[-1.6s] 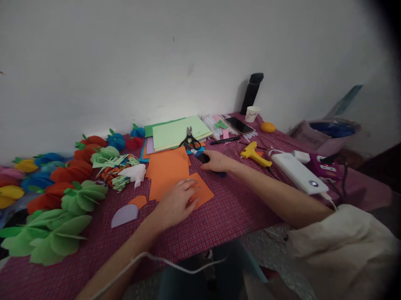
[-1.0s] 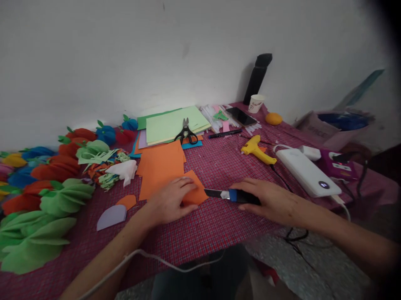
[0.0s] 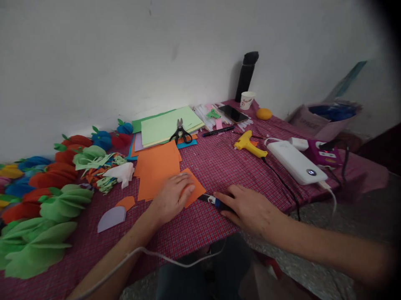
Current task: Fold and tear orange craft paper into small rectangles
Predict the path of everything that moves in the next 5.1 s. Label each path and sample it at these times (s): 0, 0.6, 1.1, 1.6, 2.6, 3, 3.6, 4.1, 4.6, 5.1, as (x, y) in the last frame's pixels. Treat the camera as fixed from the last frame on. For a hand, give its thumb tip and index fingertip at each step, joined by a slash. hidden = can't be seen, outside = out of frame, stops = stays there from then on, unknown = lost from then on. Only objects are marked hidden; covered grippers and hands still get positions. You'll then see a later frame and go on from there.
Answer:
black and blue utility knife: (227, 207) (226, 205) (222, 201) (218, 196) (218, 191) (216, 186) (212, 186) (210, 183) (206, 180) (203, 178)
left hand: (192, 188)/(195, 183) (197, 195)/(199, 178) (197, 195)/(198, 176) (196, 195)/(198, 176) (196, 195)/(197, 175) (196, 196)/(197, 176) (190, 186)/(192, 170) unknown
right hand: (225, 211)/(215, 196) (225, 207)/(216, 194) (221, 204)/(212, 191) (221, 199)/(211, 187) (220, 194)/(210, 182) (216, 189)/(208, 178) (214, 188)/(206, 177) (211, 185)/(205, 174) (207, 181)/(202, 172) (205, 179)/(201, 172)

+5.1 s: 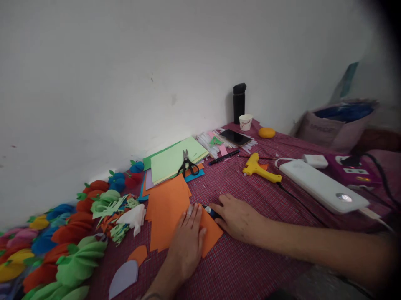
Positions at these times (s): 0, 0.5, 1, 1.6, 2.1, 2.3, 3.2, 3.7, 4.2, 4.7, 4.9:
black and blue utility knife: (217, 216) (223, 183) (229, 186) stops
small orange paper rectangle: (206, 232) (200, 235) (196, 237) (182, 228) (164, 238) (113, 250) (130, 247) (168, 229) (190, 190) (176, 219) (172, 225)
small orange paper rectangle: hidden hidden hidden hidden hidden hidden (106, 291) (145, 259) (166, 244) (139, 268) (139, 268)
left hand: (205, 229)/(203, 208) (181, 217)/(184, 202) (184, 243)/(187, 246) (173, 221)/(172, 208) (157, 231)/(159, 237) (114, 253)/(119, 256) (124, 253)/(129, 250) (163, 224)/(165, 237) (172, 209)/(173, 223) (173, 221)/(178, 228) (169, 224)/(171, 234)
right hand: (218, 218)/(213, 209) (219, 188)/(215, 177) (194, 218)/(191, 211) (182, 217)/(184, 207) unknown

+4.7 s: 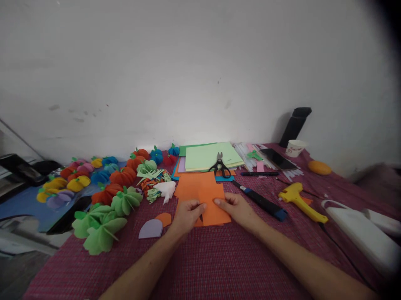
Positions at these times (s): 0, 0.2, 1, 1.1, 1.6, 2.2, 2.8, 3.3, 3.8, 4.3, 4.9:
small orange paper rectangle: (213, 204) (210, 208) (214, 212) (214, 213) (210, 204) (214, 216) (213, 204) (208, 207) stops
left hand: (209, 205)/(209, 213) (206, 206)/(203, 214) (201, 212)/(208, 210) (200, 212)/(208, 211) (206, 211)/(211, 203) (203, 212)/(209, 209) (205, 221)/(208, 196) (208, 211)/(212, 207) (207, 211)/(211, 213) (209, 210)/(209, 222) (205, 207)/(198, 220)
right hand: (217, 202)/(212, 203) (217, 204)/(213, 206) (221, 207)/(216, 207) (222, 207)/(217, 209) (220, 209)/(212, 201) (223, 208)/(218, 208) (224, 203)/(218, 199) (219, 206)/(216, 210) (218, 204)/(220, 210) (220, 201)/(225, 210) (219, 204)/(220, 208)

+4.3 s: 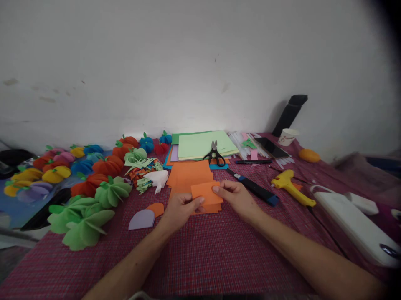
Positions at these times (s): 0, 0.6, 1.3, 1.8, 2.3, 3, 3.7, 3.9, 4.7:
small orange paper rectangle: (207, 193) (205, 196) (206, 195) (208, 193) (209, 192) (201, 198) stops
left hand: (204, 198)/(204, 210) (200, 196)/(192, 208) (200, 195)/(196, 206) (196, 193)/(198, 204) (196, 193)/(202, 198) (204, 201)/(201, 205) (202, 198)/(192, 210) stops
right hand: (216, 189)/(220, 198) (215, 192)/(215, 196) (215, 190)/(218, 197) (217, 186)/(219, 194) (217, 187)/(220, 195) (211, 198)/(215, 205) (207, 203)/(210, 209) (206, 204)/(205, 206) (201, 212)/(202, 219)

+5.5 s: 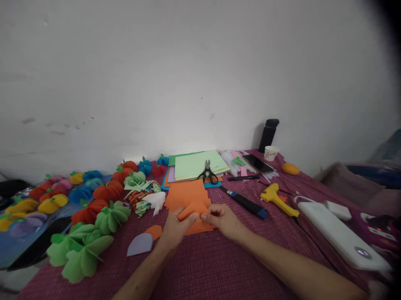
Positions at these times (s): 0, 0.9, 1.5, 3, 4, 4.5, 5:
left hand: (197, 215)/(198, 216) (199, 223)/(203, 218) (199, 221)/(200, 223) (195, 222)/(194, 229) (192, 217)/(194, 214) (193, 216)/(189, 222) (193, 216)/(194, 212)
right hand: (203, 216)/(207, 224) (206, 210)/(212, 217) (203, 218)/(202, 222) (201, 224)/(200, 227) (207, 212)/(209, 216) (208, 215)/(199, 206) (210, 216)/(201, 214)

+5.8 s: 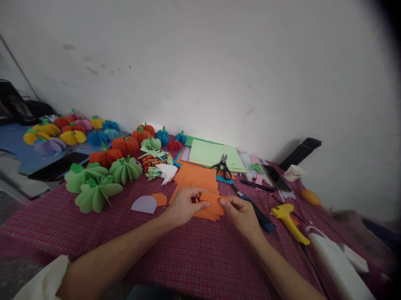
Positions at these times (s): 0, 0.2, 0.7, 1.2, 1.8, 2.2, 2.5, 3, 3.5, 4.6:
small orange paper rectangle: (212, 203) (211, 204) (211, 205) (211, 200) (215, 206) (215, 199) (211, 202) (212, 200) (211, 198) (207, 220)
left hand: (210, 203)/(210, 202) (211, 203)/(205, 207) (210, 203)/(203, 211) (211, 204)/(208, 208) (200, 204)/(214, 202) (197, 187)/(203, 175) (205, 188)/(210, 198) (210, 198)/(208, 207) (209, 198)/(208, 207) (211, 210)/(206, 219)
right hand: (221, 201)/(219, 205) (221, 202)/(218, 206) (222, 202)/(219, 204) (224, 203)/(220, 200) (231, 196)/(224, 196) (226, 200)/(228, 213) (222, 203)/(225, 214) (222, 200)/(224, 211) (221, 205)/(220, 216) (216, 211)/(217, 220)

